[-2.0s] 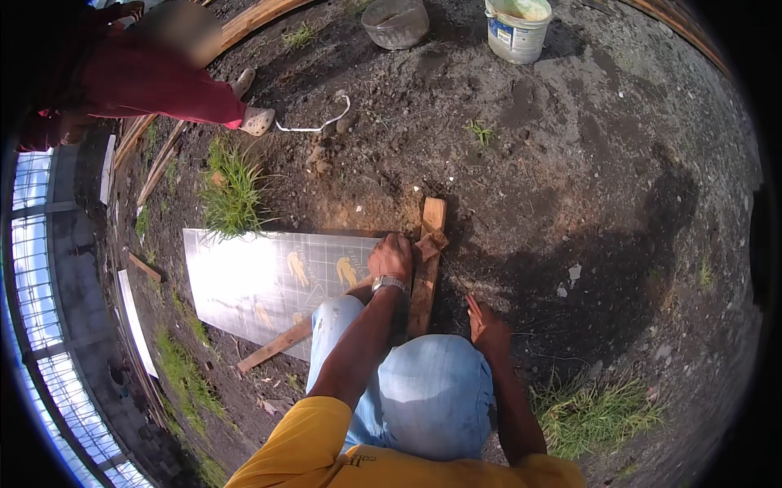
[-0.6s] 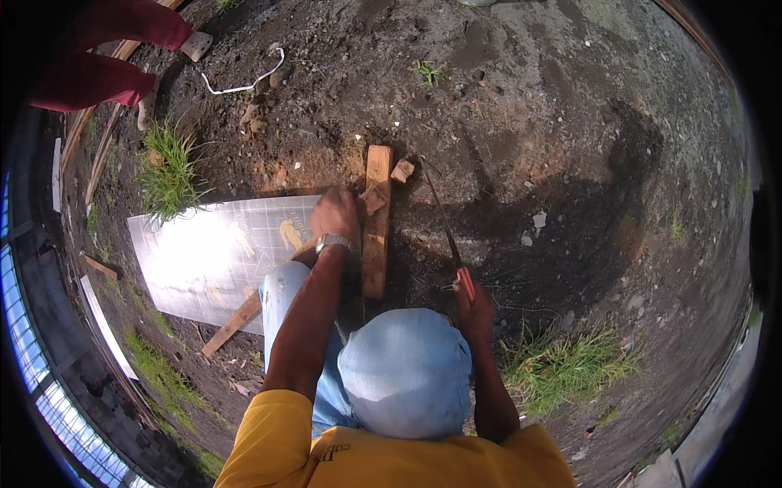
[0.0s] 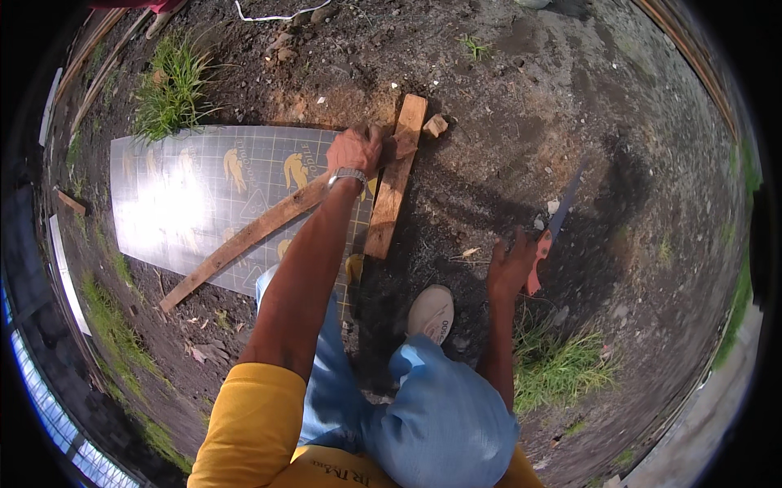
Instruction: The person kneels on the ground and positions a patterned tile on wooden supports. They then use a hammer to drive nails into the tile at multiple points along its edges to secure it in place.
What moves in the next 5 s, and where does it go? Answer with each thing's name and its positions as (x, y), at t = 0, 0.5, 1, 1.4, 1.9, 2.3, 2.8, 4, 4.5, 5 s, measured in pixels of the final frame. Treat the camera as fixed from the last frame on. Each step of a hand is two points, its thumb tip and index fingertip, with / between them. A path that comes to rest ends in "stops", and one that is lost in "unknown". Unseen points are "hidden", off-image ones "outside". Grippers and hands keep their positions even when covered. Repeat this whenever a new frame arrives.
patterned dark board with yellow crocodile logos: (232, 201) (232, 201) (232, 201) (232, 201) (232, 201) (232, 201) (241, 196) (245, 192) (228, 173) (223, 160)
long wooden batten: (271, 222) (276, 215) (272, 213) (265, 218) (265, 304) (260, 312) (259, 335) (290, 330) (284, 321) (282, 327)
short wooden block: (396, 177) (400, 171) (438, 126) stops
left hand: (377, 127)/(365, 138) (310, 196)/(286, 175) (297, 218)/(281, 204) (297, 214)/(287, 197) (319, 307)/(313, 294) (297, 299)/(289, 280) (219, 269)/(223, 284) (197, 257)/(201, 278) (181, 252)/(185, 264) (160, 237)/(167, 251)
right hand: (499, 240)/(521, 225) (381, 257)/(385, 214) (459, 261)/(480, 241) (414, 339)/(420, 321) (378, 319)/(372, 288) (394, 338)/(390, 318) (386, 368)/(384, 348) (381, 353)/(381, 331) (379, 343)/(385, 321) (373, 343)/(384, 347)

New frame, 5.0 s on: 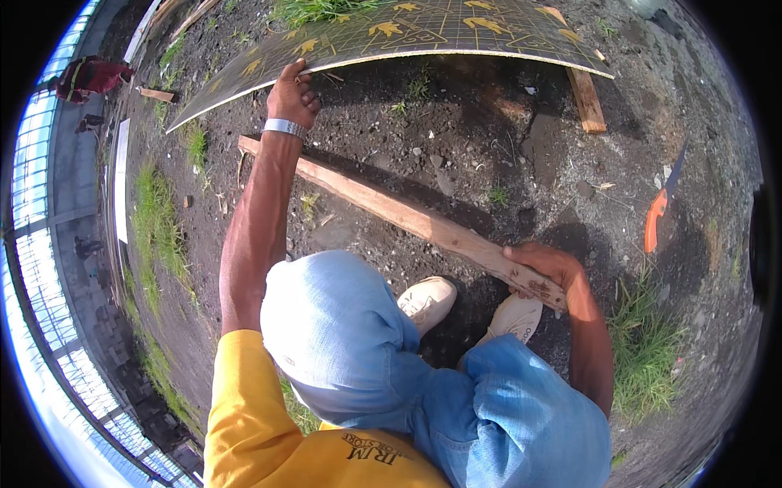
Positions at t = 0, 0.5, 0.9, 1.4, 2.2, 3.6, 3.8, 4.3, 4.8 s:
patterned dark board with yellow crocodile logos: (385, 34) (352, 57) (400, 59) (405, 62) (411, 64) (439, 41) (439, 55) (440, 62) (441, 61)
long wooden batten: (397, 213) (370, 203) (408, 189) (412, 169) (412, 169) (391, 175) (395, 186) (402, 195) (399, 185)
left hand: (301, 58)/(300, 75) (318, 79)/(320, 101) (315, 90)/(312, 107) (321, 98)/(320, 118) (336, 120)/(338, 140) (347, 58)/(347, 78) (350, 71)/(350, 90) (351, 84)/(350, 102) (350, 82)/(348, 102)
right hand: (506, 255)/(506, 275) (509, 283)/(505, 277) (504, 232)/(509, 206) (569, 240)/(593, 200) (587, 114)/(578, 119) (549, 243)/(556, 218) (538, 274)/(547, 251) (539, 269)/(547, 243) (541, 254)/(552, 225)

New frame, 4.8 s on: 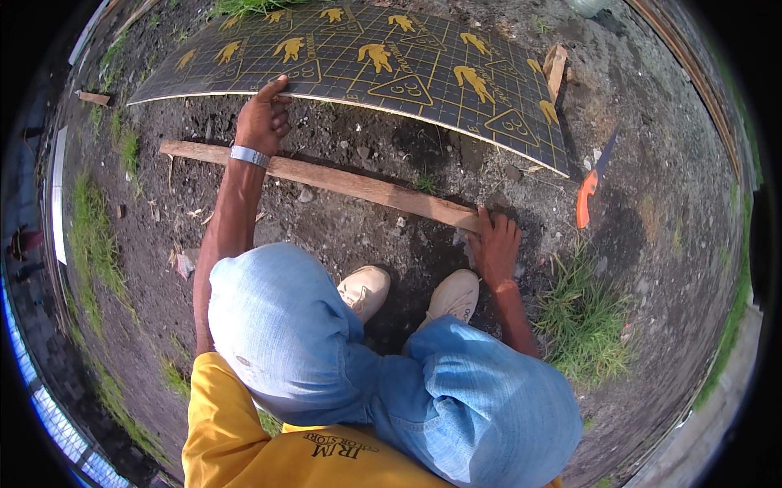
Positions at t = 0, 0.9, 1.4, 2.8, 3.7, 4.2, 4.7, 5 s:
patterned dark board with yellow crocodile logos: (373, 55) (370, 61) (371, 65) (366, 59) (343, 86) (341, 76) (347, 78) (354, 87)
long wooden batten: (328, 178) (320, 193) (321, 193) (330, 158) (330, 168) stops
left hand: (282, 76)/(279, 96) (286, 86)/(285, 106) (287, 89)/(285, 109) (292, 89)/(290, 111) (298, 145)/(298, 165) (301, 131)/(304, 153) (331, 149)/(334, 158) (309, 150)/(312, 168)
right hand: (473, 237)/(481, 208) (471, 256)/(470, 241) (485, 257)/(495, 236) (481, 222)/(491, 194) (493, 194)/(510, 173) (531, 163)/(545, 146) (535, 189)/(549, 169) (529, 190)/(543, 172)

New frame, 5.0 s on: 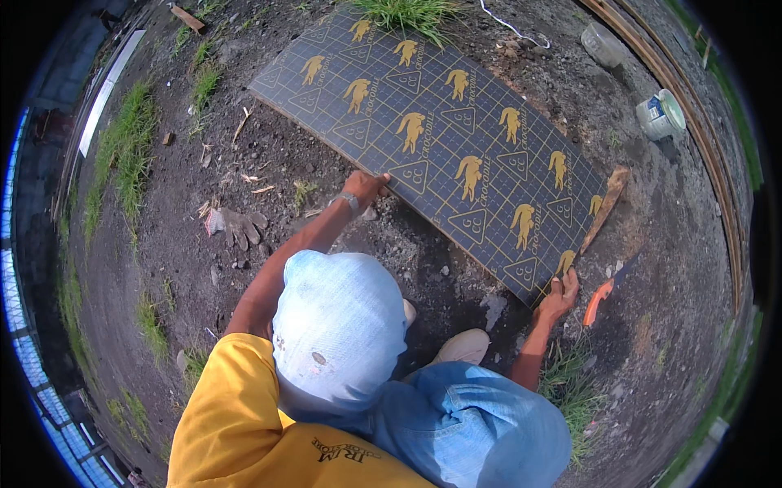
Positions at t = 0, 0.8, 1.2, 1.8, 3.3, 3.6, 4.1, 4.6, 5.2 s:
patterned dark board with yellow crocodile logos: (450, 137) (461, 144) (454, 139) (440, 127) (458, 138) (456, 142) (455, 142) (438, 128) (411, 97)
left hand: (389, 174)/(384, 191) (364, 158)/(362, 173) (353, 143)/(349, 160) (349, 132)/(341, 150) (311, 122)/(312, 129) (308, 123)/(310, 128) (308, 126)/(307, 135) (341, 137)/(331, 147) (355, 135)/(350, 144)
right hand: (555, 280)/(571, 269) (534, 273)/(543, 264) (530, 271)/(539, 261) (541, 275)/(548, 265) (534, 271)/(542, 263) (533, 271)/(540, 261) (535, 272)/(541, 262) (541, 276)/(548, 266) (541, 254)/(553, 248)

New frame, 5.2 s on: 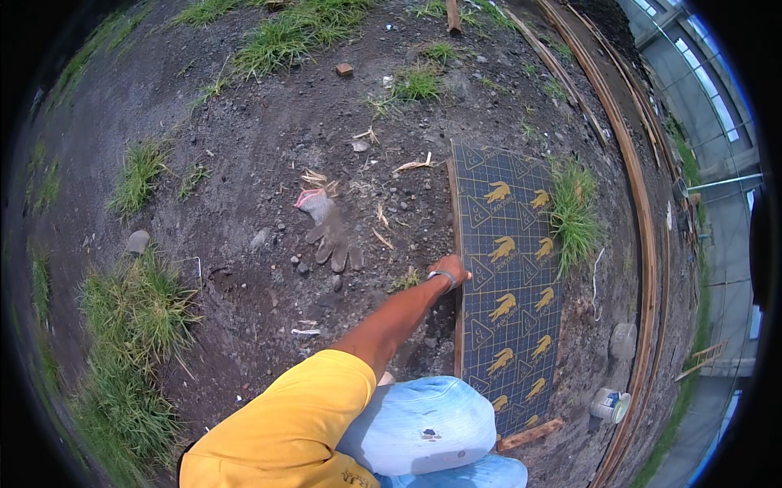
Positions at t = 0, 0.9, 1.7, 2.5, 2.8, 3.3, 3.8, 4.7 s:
patterned dark board with yellow crocodile logos: (511, 278) (492, 309) (507, 345) stops
claw hammer with wooden handle: hidden hidden outside (306, 452) (288, 485) outside (406, 475) (438, 487)
bunch of small nails: hidden hidden hidden (492, 390) (512, 423) (483, 434) (493, 445) (468, 439)
left hand: (470, 275)/(456, 271) (457, 272)/(438, 261) (449, 376)/(454, 366) (493, 396)/(490, 389) (520, 427)/(514, 428) (488, 439)/(487, 437) (498, 448)/(497, 444) (468, 445)/(467, 443)
right hand: (479, 432)/(485, 432) (468, 449)/(469, 441) outside (284, 447)/(284, 458) (267, 474)/(259, 481) outside (392, 474)/(386, 474) (405, 478)/(408, 480)

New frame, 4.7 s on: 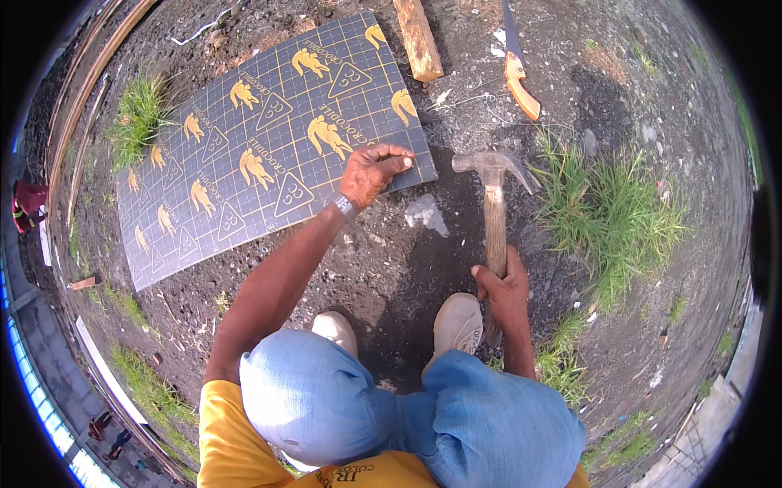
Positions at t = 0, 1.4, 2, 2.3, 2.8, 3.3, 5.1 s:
claw hammer with wooden handle: (495, 217) (486, 198) (487, 190) (495, 185) (471, 204) (484, 203) (473, 190)
bunch of small nails: (401, 163) (391, 162) (409, 168) (414, 168) (417, 169) (420, 168) (393, 148)
left hand: (411, 162)/(412, 160) (391, 163)/(392, 152) (412, 170)/(418, 165) (415, 172)/(422, 166) (422, 170)/(420, 170) (423, 171)/(426, 166) (406, 155)/(399, 132)
right hand: (476, 269)/(486, 257) (479, 244)/(487, 237) (479, 244)/(486, 234) (486, 244)/(497, 226) (479, 258)/(488, 241) (482, 252)/(494, 238) (481, 239)/(493, 228)

